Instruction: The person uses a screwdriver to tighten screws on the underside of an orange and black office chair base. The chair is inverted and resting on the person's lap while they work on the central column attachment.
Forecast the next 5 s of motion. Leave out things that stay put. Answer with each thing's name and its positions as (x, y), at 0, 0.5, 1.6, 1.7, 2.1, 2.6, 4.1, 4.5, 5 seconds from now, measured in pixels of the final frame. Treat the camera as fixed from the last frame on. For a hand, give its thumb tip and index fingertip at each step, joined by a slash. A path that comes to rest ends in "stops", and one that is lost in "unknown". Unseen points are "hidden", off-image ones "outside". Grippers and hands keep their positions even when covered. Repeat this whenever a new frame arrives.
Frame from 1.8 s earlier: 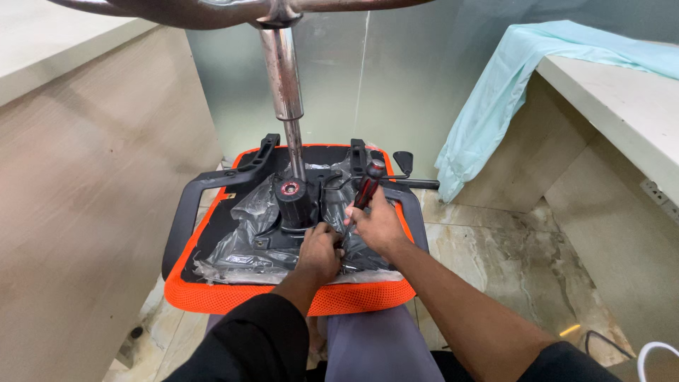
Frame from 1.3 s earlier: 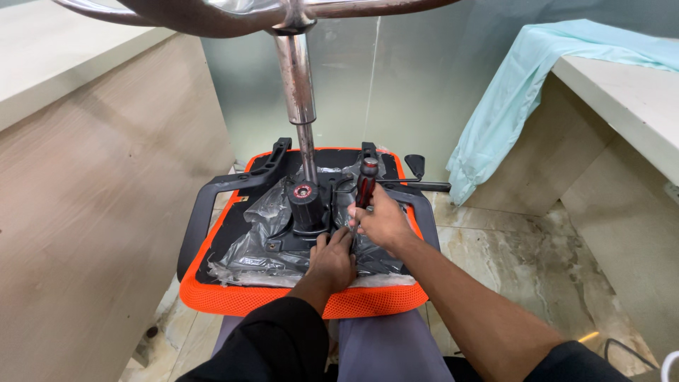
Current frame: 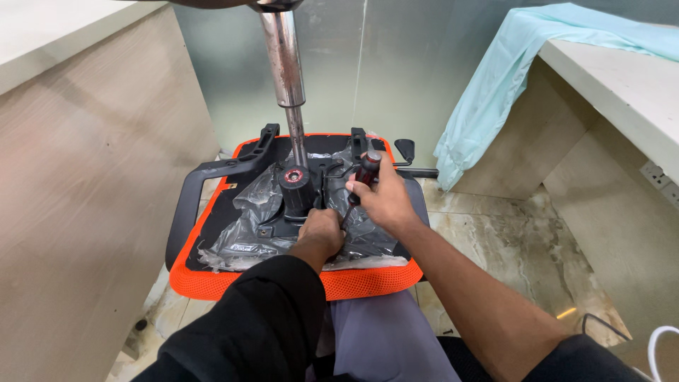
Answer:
red and black screwdriver: (361, 185) (365, 200) (365, 205) (362, 198) (355, 192) (351, 195) (355, 186) (350, 185) (348, 183)
left hand: (343, 235)/(340, 224) (351, 227)/(350, 219) (349, 251)/(343, 221) (349, 250)/(342, 219) (348, 250)/(339, 216) (347, 249)/(338, 217) (348, 254)/(336, 223) (347, 260)/(334, 225) (351, 259)/(331, 226)
right hand: (349, 184)/(363, 157) (361, 192)/(370, 158) (365, 185)/(378, 184) (355, 194)/(368, 175) (346, 182)/(365, 168) (341, 190)/(350, 164) (348, 183)/(356, 152) (339, 181)/(349, 153) (336, 181)/(353, 153)

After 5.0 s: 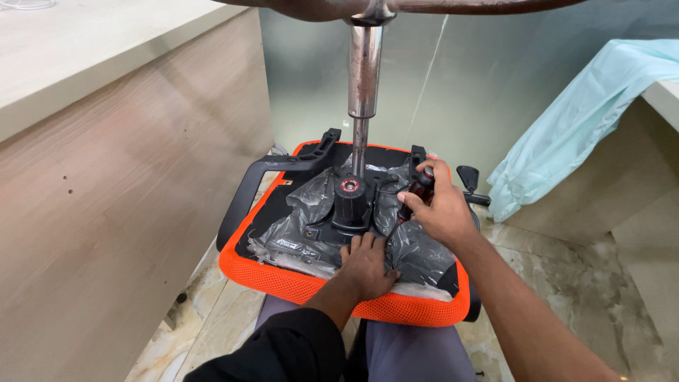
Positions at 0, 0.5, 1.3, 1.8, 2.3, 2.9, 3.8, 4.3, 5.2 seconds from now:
red and black screwdriver: (412, 199) (409, 207) (403, 213) (412, 211) (414, 208) (412, 208) (422, 217) (415, 212) (423, 211)
orange and black office chair: (350, 220) (352, 219) (354, 223) (354, 233) (353, 230) (348, 228) stops
left hand: (398, 276)/(382, 238) (391, 325)/(405, 284) (383, 315)/(398, 284) (368, 335)/(377, 314) (387, 271)/(371, 273) (387, 256)/(381, 246) (387, 255)/(385, 247) (384, 255)/(382, 249) (391, 256)/(387, 238)
right hand: (400, 196)/(422, 170) (398, 202)/(421, 171) (392, 208)/(410, 175) (401, 204)/(423, 175) (404, 202)/(425, 176) (407, 204)/(414, 172) (416, 206)/(441, 185) (409, 194)/(433, 187) (419, 206)/(437, 181)

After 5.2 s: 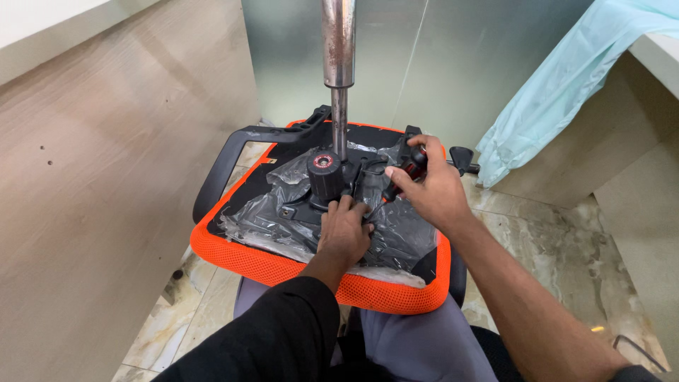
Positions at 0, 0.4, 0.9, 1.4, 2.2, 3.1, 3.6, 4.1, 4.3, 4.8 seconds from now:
red and black screwdriver: (399, 181) (393, 184) (399, 184) (394, 182) (404, 187) (408, 187) (418, 194) (413, 185) (405, 181) (402, 180)
right hand: (394, 176)/(413, 149) (387, 174)/(413, 158) (385, 178)/(407, 167) (378, 190)/(389, 178) (378, 200)/(391, 196) (387, 192)/(391, 189) (389, 200)/(398, 199) (386, 197)/(398, 196) (381, 195)/(391, 188) (383, 195)/(388, 185)

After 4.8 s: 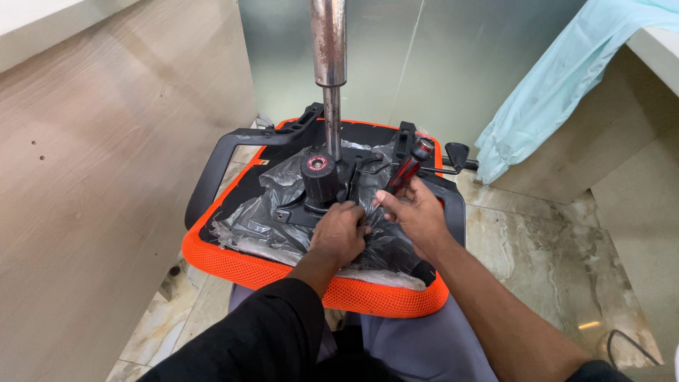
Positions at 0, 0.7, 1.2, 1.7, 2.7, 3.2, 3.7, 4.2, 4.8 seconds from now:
red and black screwdriver: (399, 180) (389, 177) (402, 183) (402, 183) (402, 188) (399, 186) (406, 187) stops
right hand: (380, 196)/(385, 185) (385, 193)/(384, 173) (381, 196)/(388, 187) (380, 195)/(389, 186) (376, 197)/(384, 193) (380, 192)/(390, 193) (386, 190)/(400, 195) stops

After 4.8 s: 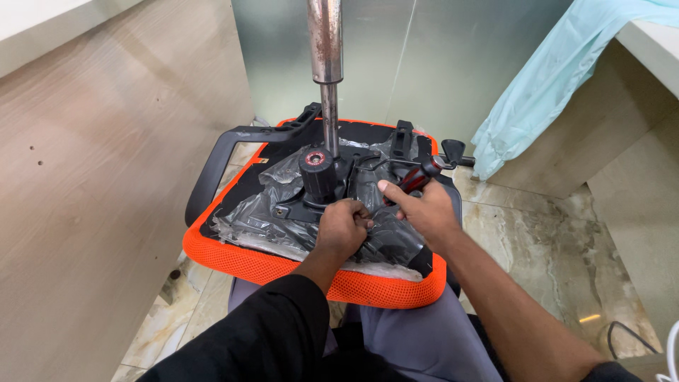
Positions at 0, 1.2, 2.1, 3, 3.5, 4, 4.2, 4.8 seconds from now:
red and black screwdriver: (406, 185) (398, 179) (402, 185) (410, 189) (400, 186) (393, 179) (397, 184) (397, 179)
right hand: (384, 187)/(396, 192) (396, 182)/(398, 163) (387, 191)/(391, 178) (386, 191)/(400, 198) (380, 191)/(393, 188) (380, 187)/(386, 174) (375, 192)/(383, 180) (393, 186)/(395, 163)

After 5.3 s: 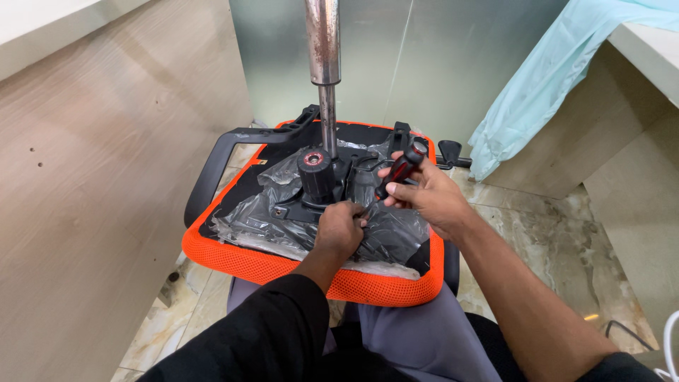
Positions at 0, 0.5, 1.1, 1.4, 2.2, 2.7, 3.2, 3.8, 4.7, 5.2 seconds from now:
red and black screwdriver: (394, 177) (393, 179) (392, 186) (395, 185) (395, 182) (399, 186) (407, 190) (399, 185) stops
right hand: (389, 185)/(395, 160) (381, 186)/(386, 170) (376, 196)/(381, 177) (376, 190)/(384, 188) (390, 188)/(390, 170) (382, 192)/(389, 173) (385, 192)/(393, 192) (383, 195)/(384, 170) (380, 187)/(391, 193) (374, 187)/(389, 190)

